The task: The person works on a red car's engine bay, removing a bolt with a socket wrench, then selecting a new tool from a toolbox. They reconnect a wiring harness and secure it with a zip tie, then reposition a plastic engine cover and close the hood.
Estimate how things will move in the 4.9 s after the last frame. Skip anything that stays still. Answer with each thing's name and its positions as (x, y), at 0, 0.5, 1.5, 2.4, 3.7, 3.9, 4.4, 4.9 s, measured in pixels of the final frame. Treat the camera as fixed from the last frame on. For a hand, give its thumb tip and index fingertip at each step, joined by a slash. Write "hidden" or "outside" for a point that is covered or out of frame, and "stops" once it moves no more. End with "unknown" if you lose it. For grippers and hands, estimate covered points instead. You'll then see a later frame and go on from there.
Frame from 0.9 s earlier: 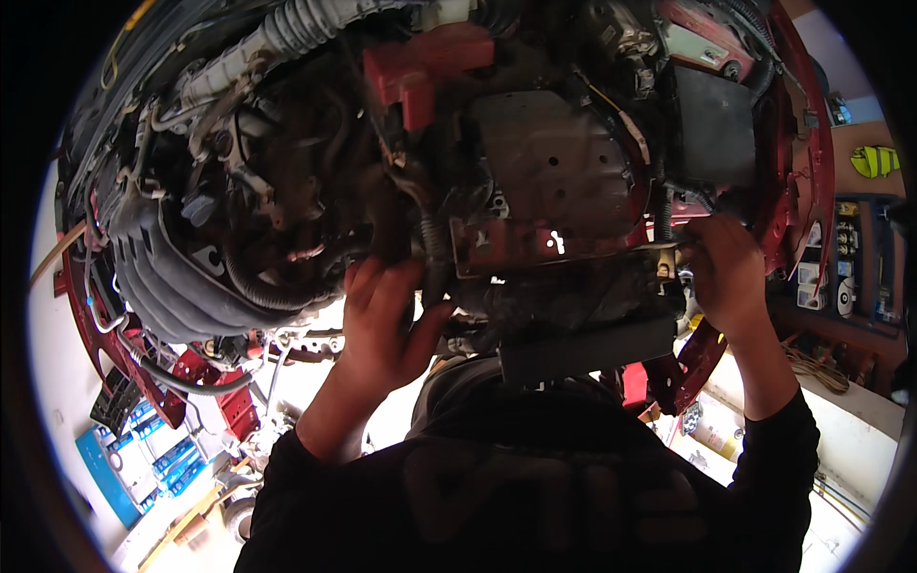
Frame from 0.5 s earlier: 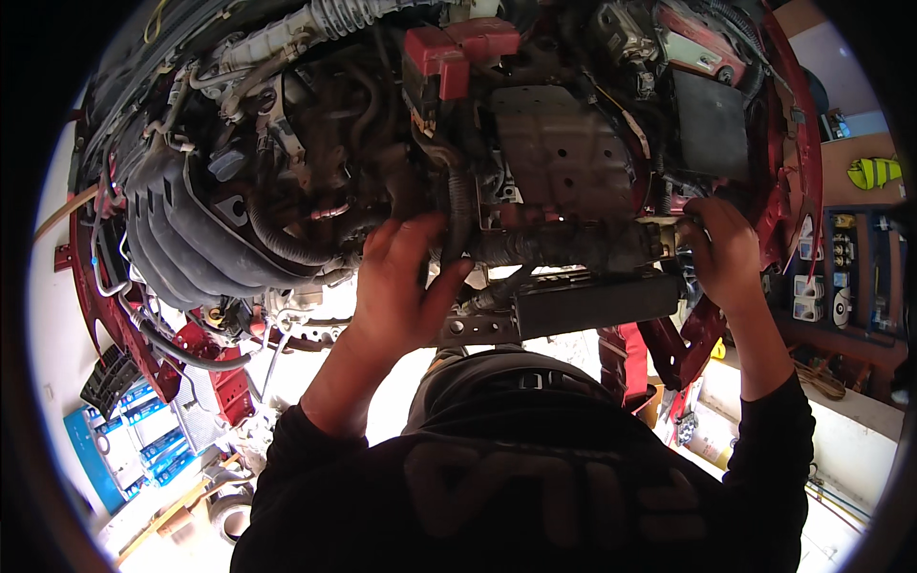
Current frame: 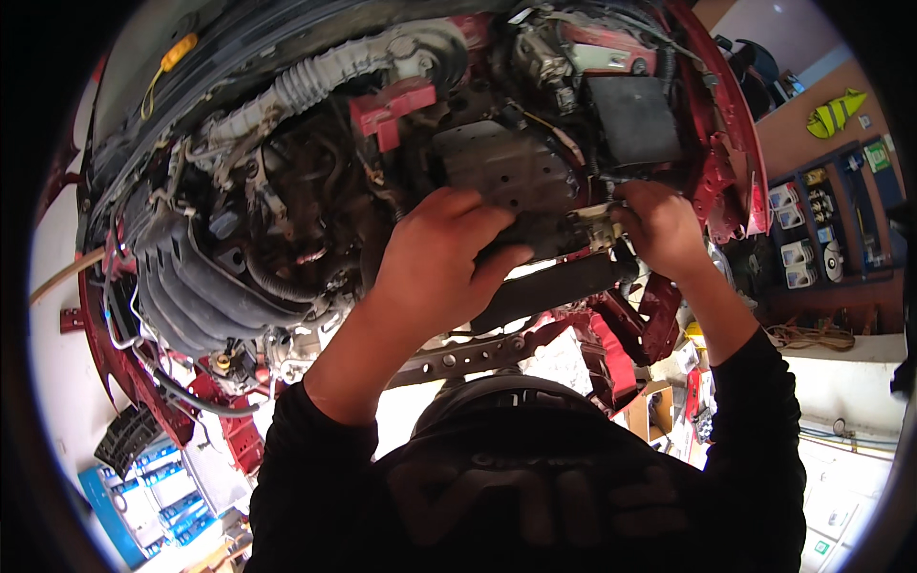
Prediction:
left hand: (505, 260)/(501, 223) (464, 204)/(444, 175) (196, 244)/(186, 233) (211, 240)/(199, 230) (215, 235)/(205, 224) (215, 235)/(204, 226) (224, 358)/(218, 348) (402, 468)/(403, 460)
right hand: (620, 212)/(624, 195) (618, 212)/(625, 198) (625, 212)/(627, 195) (633, 188)/(643, 191) (658, 160)/(664, 169) (658, 160)/(663, 171) (660, 157)/(667, 168) (668, 160)/(668, 149)

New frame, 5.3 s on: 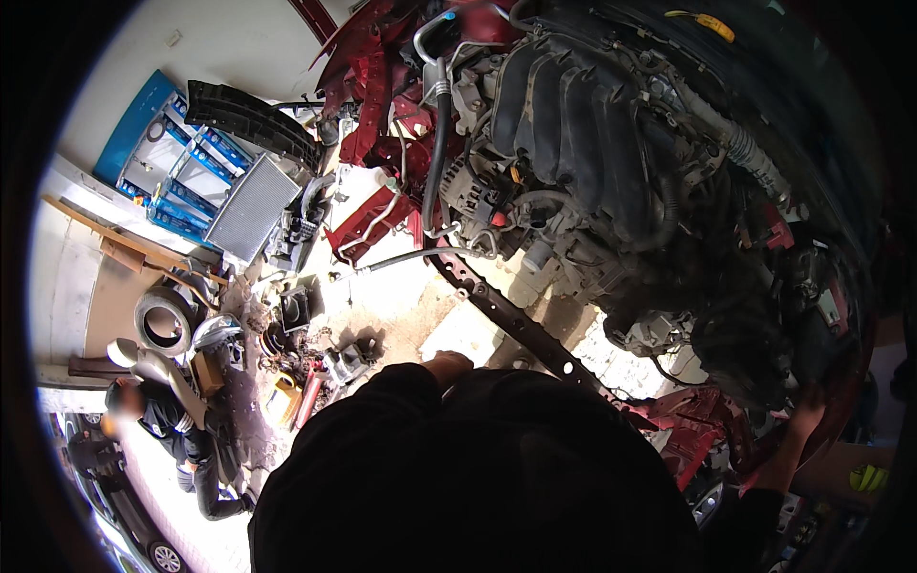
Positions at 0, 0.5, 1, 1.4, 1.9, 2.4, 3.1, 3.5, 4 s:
left hand: (462, 379)/(462, 373) (444, 427)/(440, 424) (428, 415)/(428, 410) (427, 385)/(425, 372) (434, 386)/(431, 374) (527, 492)/(526, 474) (548, 476)/(538, 470) (580, 492)/(569, 490) (694, 513)/(691, 502)
right hand: (809, 382)/(803, 384) (819, 420)/(812, 404) (608, 550)/(591, 548) (480, 531)/(479, 536) (462, 538)/(463, 540) outside outside (648, 549)/(644, 551) (713, 531)/(711, 532)

